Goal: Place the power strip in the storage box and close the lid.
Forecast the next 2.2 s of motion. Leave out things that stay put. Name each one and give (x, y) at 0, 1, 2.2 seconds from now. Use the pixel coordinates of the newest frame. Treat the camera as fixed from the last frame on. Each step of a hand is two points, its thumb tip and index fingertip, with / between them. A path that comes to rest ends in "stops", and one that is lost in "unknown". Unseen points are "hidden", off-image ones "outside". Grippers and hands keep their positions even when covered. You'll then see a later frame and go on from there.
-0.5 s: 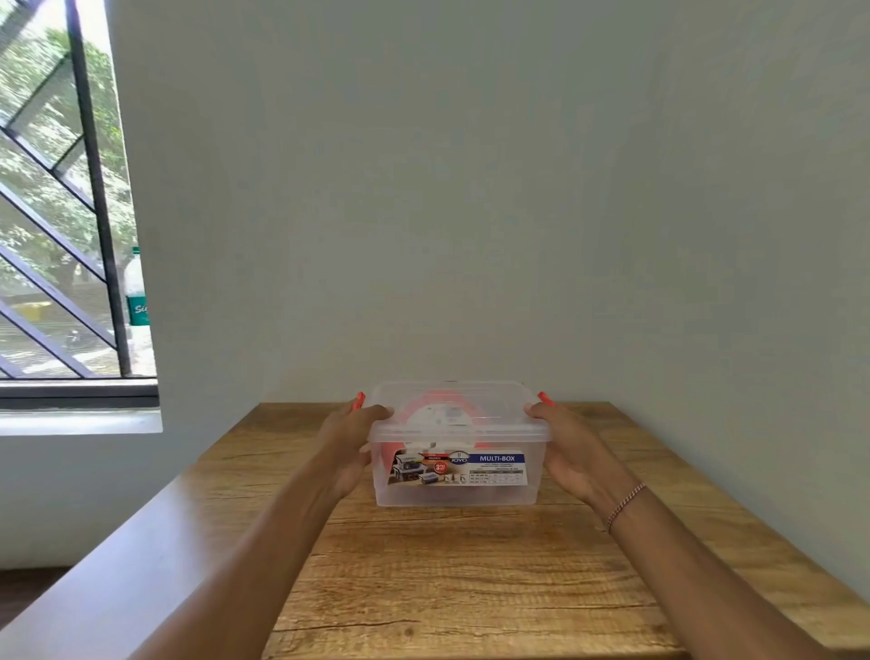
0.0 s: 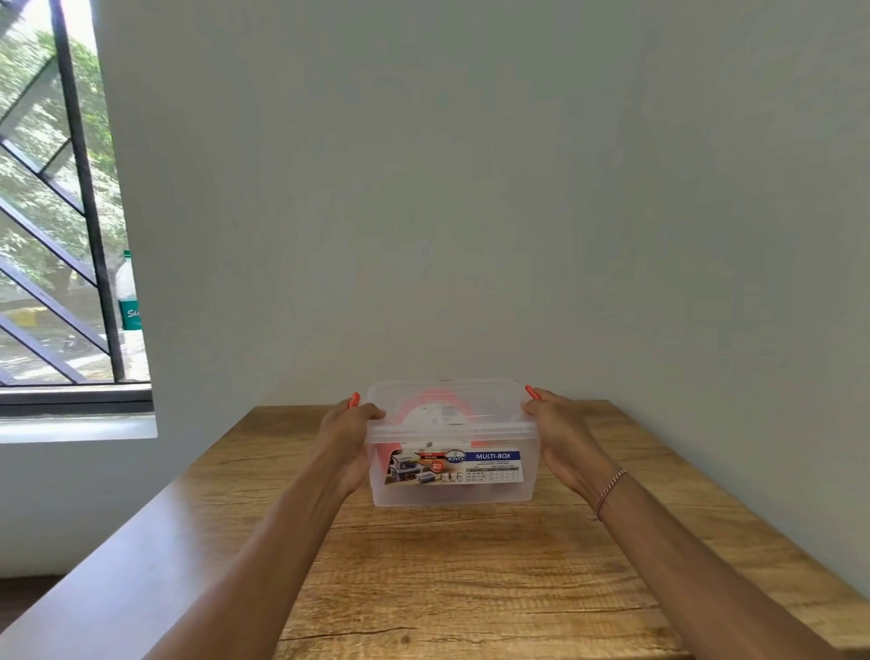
clear plastic storage box with lid and red latches: (451, 442) (459, 436) (585, 388)
left hand: (387, 419)/(368, 404) (438, 450)/(408, 396) (566, 411)/(540, 356)
right hand: (523, 407)/(521, 392) (483, 448)/(507, 403) (619, 389)/(625, 361)

